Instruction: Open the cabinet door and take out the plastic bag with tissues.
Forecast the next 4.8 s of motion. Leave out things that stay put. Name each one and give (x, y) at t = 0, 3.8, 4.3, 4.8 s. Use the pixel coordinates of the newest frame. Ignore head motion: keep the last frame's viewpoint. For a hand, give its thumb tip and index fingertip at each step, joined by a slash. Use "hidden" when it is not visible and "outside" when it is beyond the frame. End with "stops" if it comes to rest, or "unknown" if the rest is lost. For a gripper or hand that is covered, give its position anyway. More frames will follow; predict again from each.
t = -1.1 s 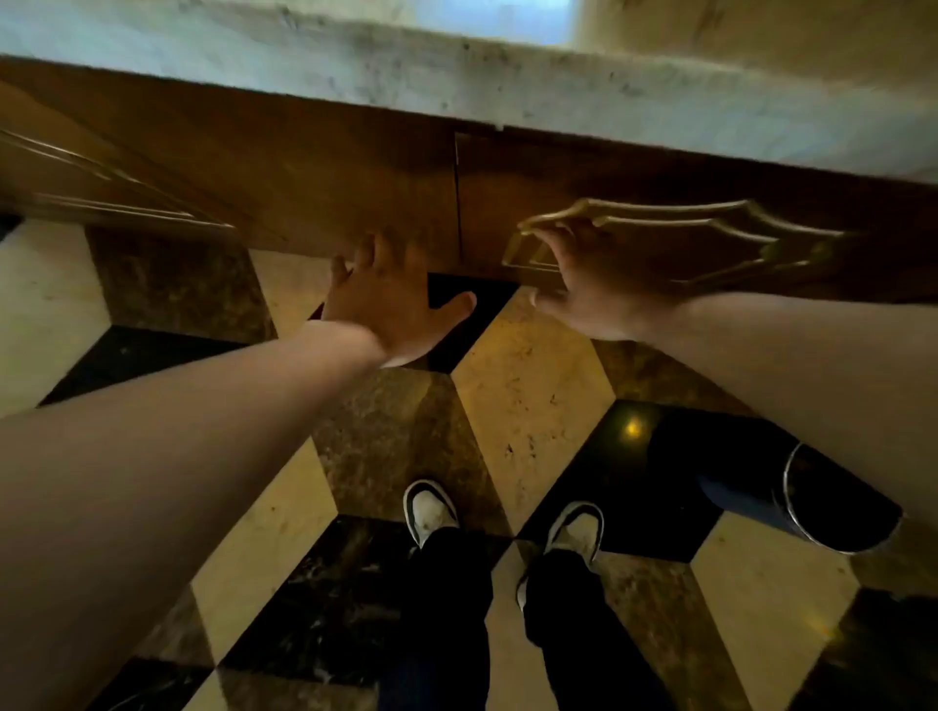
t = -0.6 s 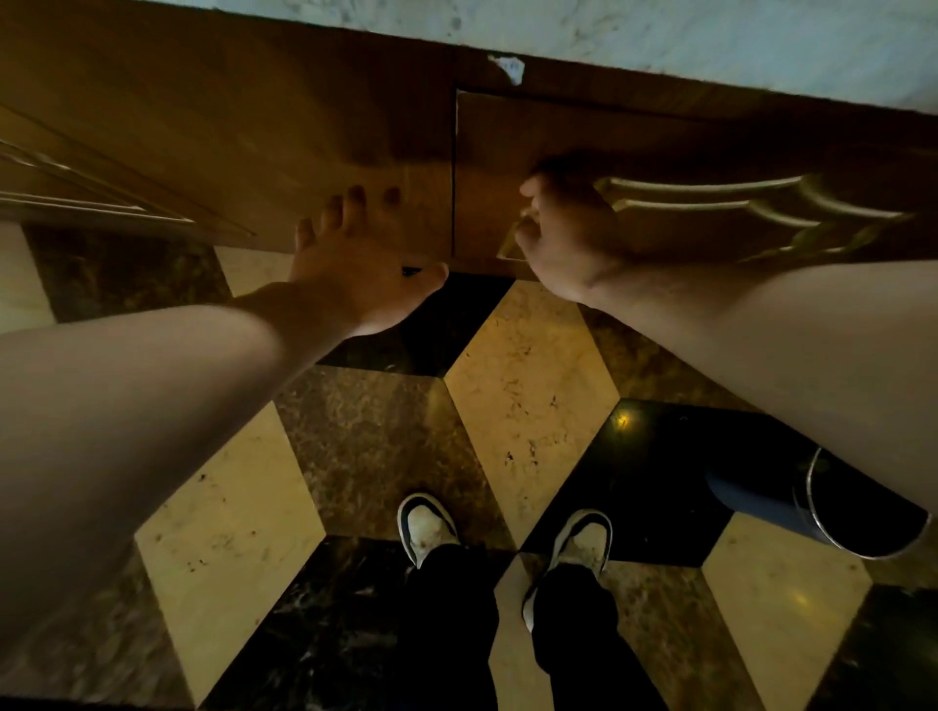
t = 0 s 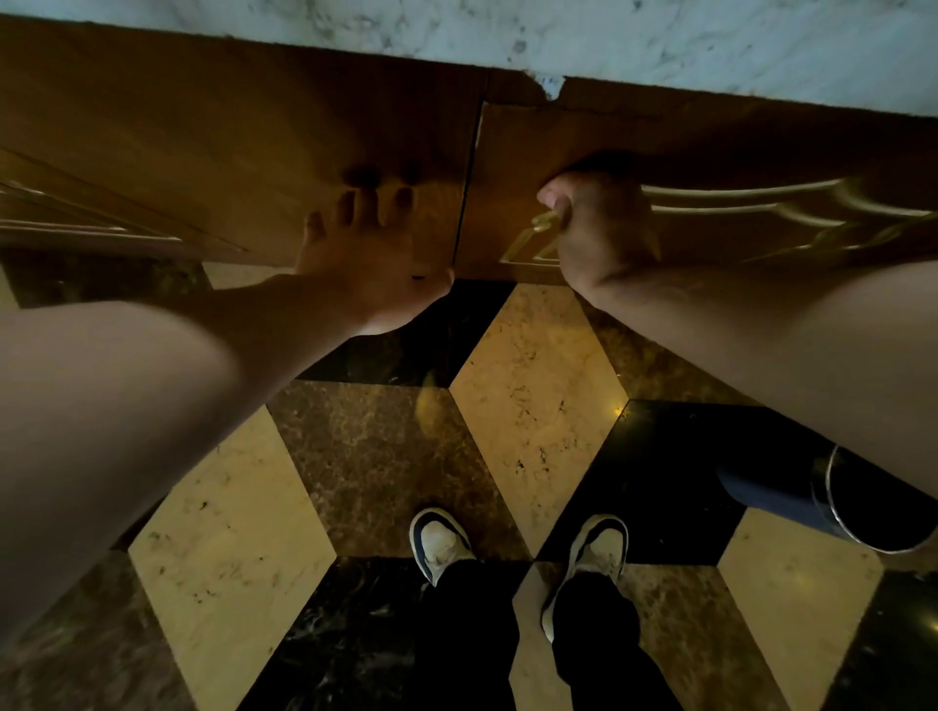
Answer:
wooden cabinet door with gold trim: (718, 205) (684, 275) (692, 232) (696, 226)
clear plastic zip bag: hidden (501, 211) (400, 296) (408, 313)
stack of white tissues: hidden (466, 226) (394, 337) (410, 352)
left hand: (447, 270)/(409, 183) (415, 255)/(416, 259) (368, 351)/(359, 353) (426, 355)/(372, 345)
right hand: (559, 206)/(542, 192) (649, 337)/(654, 313) (671, 234)/(660, 209) (627, 230)/(639, 193)

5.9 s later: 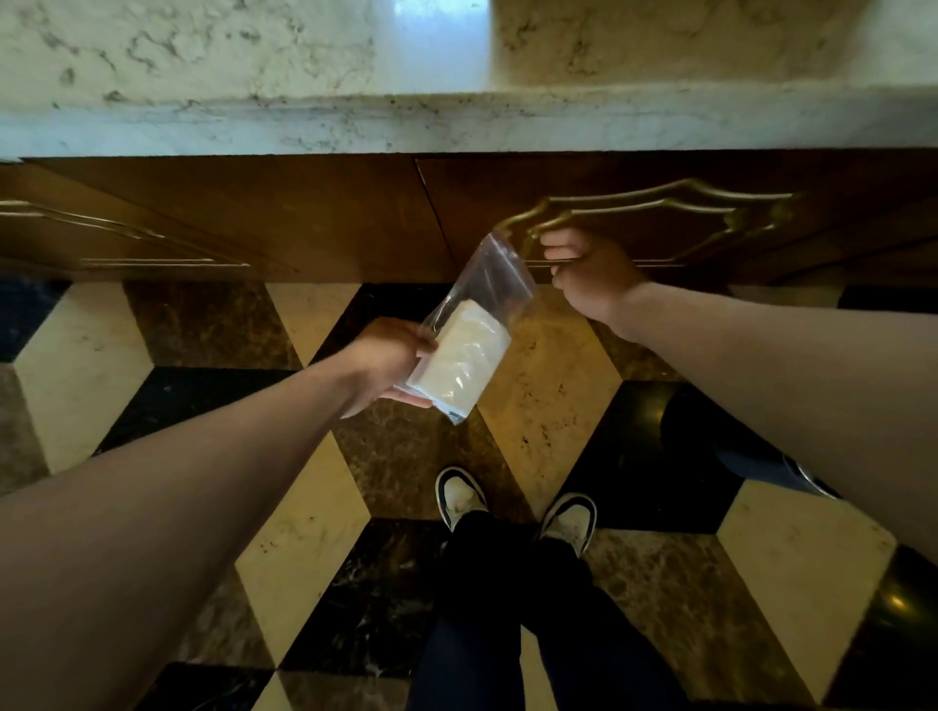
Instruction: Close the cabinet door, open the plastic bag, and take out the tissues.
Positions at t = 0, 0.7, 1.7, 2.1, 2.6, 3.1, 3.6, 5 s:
clear plastic zip bag: (469, 327) (675, 322) outside outside outside outside outside outside
stack of white tissues: (460, 358) (638, 406) outside outside outside outside outside outside
left hand: (428, 344)/(441, 340) (572, 335)/(563, 333) outside outside outside outside unknown
right hand: (558, 271)/(539, 237) (829, 199)/(798, 239) outside unknown

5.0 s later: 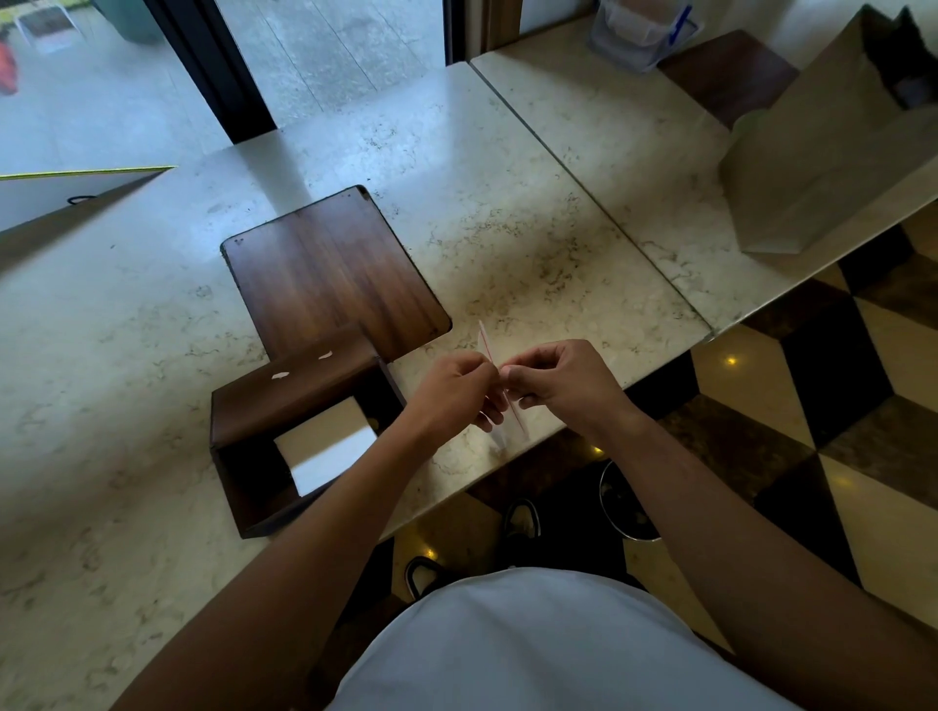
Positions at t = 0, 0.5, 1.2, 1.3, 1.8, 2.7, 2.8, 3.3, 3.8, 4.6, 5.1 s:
clear plastic zip bag: (501, 390) (503, 391) (499, 386) (498, 386) (504, 368) (511, 367) (516, 363) (513, 375) (528, 376) (545, 385) (519, 375)
stack of white tissues: (500, 428) (503, 430) (501, 422) (500, 424) (502, 407) (504, 378) (506, 379) (512, 395) (515, 381) (525, 384) (512, 370)
left hand: (491, 370)/(502, 392) (495, 365)/(498, 389) (489, 356)/(499, 386) (490, 357)/(501, 386) (494, 348)/(501, 377) (473, 352)/(462, 380) (480, 349)/(473, 378) (502, 342)/(506, 368) (469, 389)/(473, 397) (497, 394)/(492, 399) (466, 335)/(487, 359)
right hand: (502, 371)/(504, 373) (505, 373)/(507, 376) (501, 368)/(499, 382) (503, 366)/(499, 379) (514, 355)/(515, 360) (552, 341)/(560, 328) (553, 338)/(557, 323) (519, 354)/(505, 351) (559, 369)/(541, 389) (541, 373)/(552, 385) (536, 376)/(532, 376)

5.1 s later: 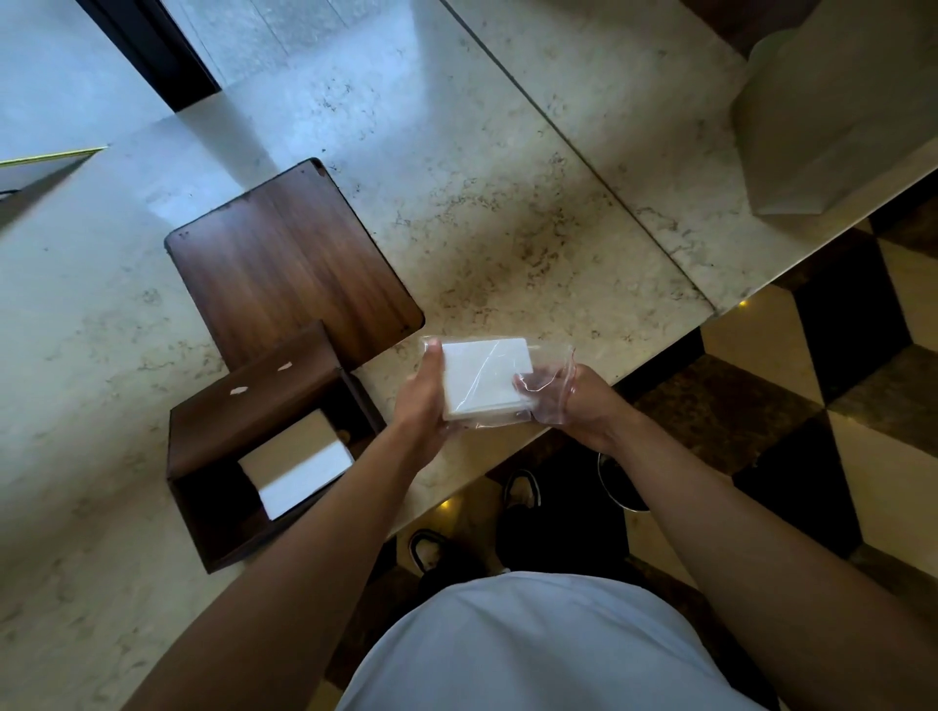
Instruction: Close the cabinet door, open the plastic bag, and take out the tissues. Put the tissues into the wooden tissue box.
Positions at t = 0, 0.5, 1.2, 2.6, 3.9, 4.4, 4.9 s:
clear plastic zip bag: (495, 383) (464, 390) (418, 388) (492, 389) (476, 382) stops
stack of white tissues: (487, 378) (454, 387) (492, 384) (559, 352) (287, 498) (263, 467) (292, 461)
left hand: (434, 342)/(461, 364) (398, 343)/(432, 379) (371, 357)/(387, 378) (504, 312)/(471, 296) (257, 500)/(254, 489) (234, 474)/(227, 468) (264, 481)/(250, 472)
right hand: (513, 387)/(509, 386) (473, 391)/(468, 396) (520, 377)/(519, 378) (580, 356)/(573, 352) (290, 460)/(312, 439) (284, 431)/(281, 416) (310, 430)/(318, 403)

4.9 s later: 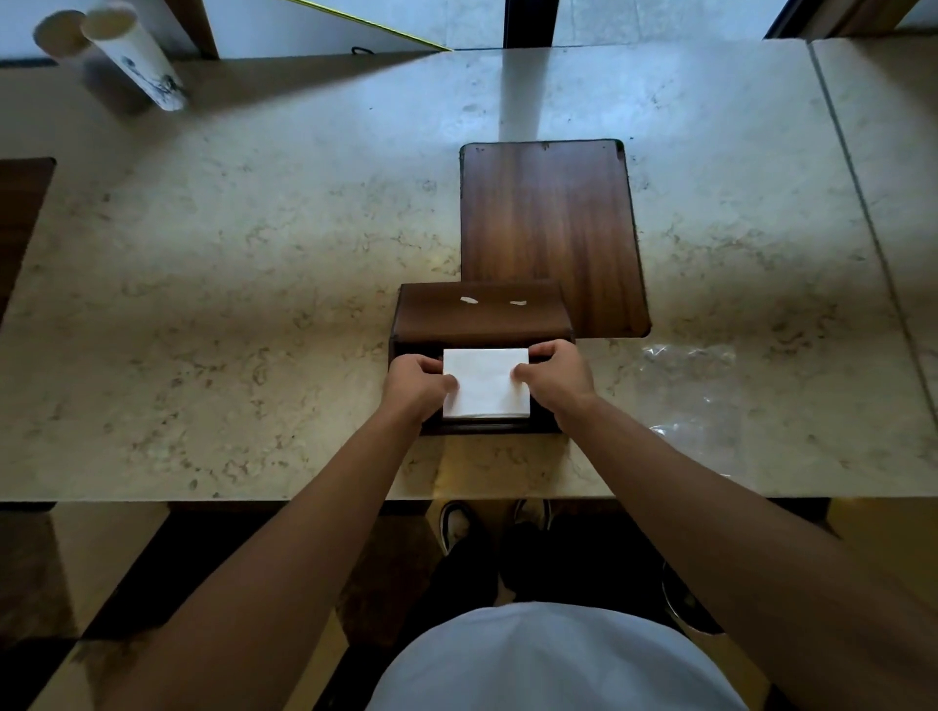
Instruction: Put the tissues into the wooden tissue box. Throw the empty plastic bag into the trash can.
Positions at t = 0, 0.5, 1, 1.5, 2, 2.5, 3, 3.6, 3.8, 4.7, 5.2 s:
clear plastic zip bag: (692, 410) (692, 410) (692, 410) (692, 410) (692, 410) (692, 410) (707, 421) (752, 429) (760, 437) (740, 588) (839, 679)
left hand: (455, 385)/(443, 371) (450, 384)/(441, 376) (448, 372)/(433, 357) (496, 327)/(480, 303) (631, 382)/(623, 344) (695, 402)/(671, 370) (680, 411)/(648, 393) (696, 415)/(706, 413) (699, 420)/(713, 416) (710, 552)/(758, 514) (808, 639)/(800, 634)
right hand: (515, 366)/(529, 348) (516, 367)/(530, 357) (520, 374)/(528, 373) (543, 333)/(562, 314) (674, 411)/(702, 393) (740, 446)/(754, 435) (734, 415)/(751, 410) (798, 436)/(796, 424) (805, 455)/(802, 435) (768, 614)/(783, 596) (847, 710)/(854, 701)

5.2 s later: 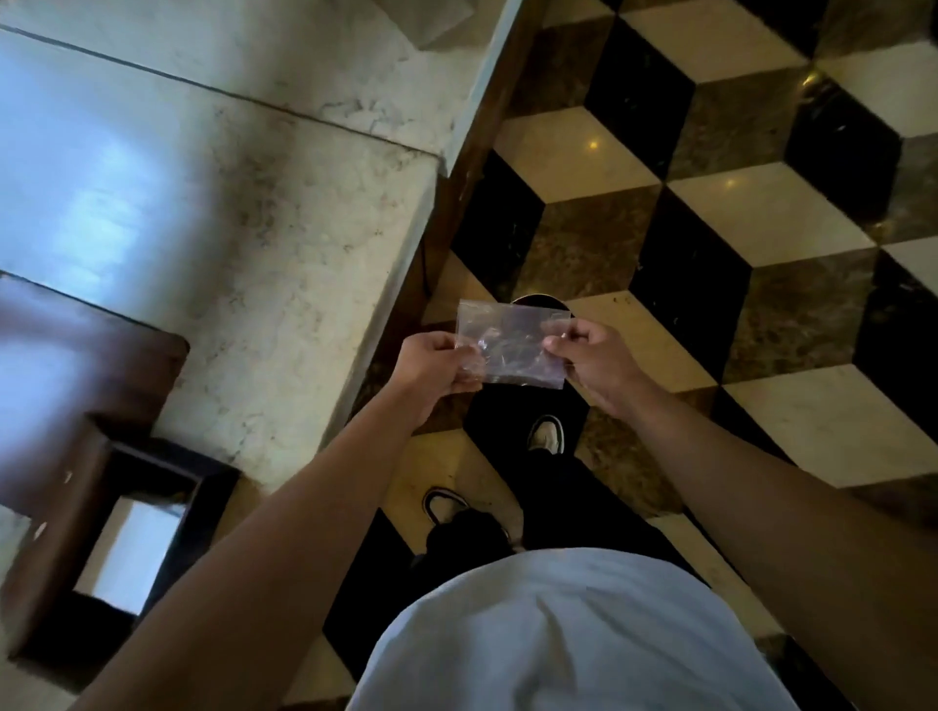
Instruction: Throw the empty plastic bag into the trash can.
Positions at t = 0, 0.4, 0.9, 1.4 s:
clear plastic zip bag: (511, 344) (547, 331) stops
left hand: (477, 353)/(475, 354) (518, 335)/(512, 336) (517, 333)/(518, 330) (530, 332)/(520, 331)
right hand: (546, 343)/(542, 334) (578, 332)/(579, 326) (566, 343)/(565, 345) (557, 338)/(561, 342)

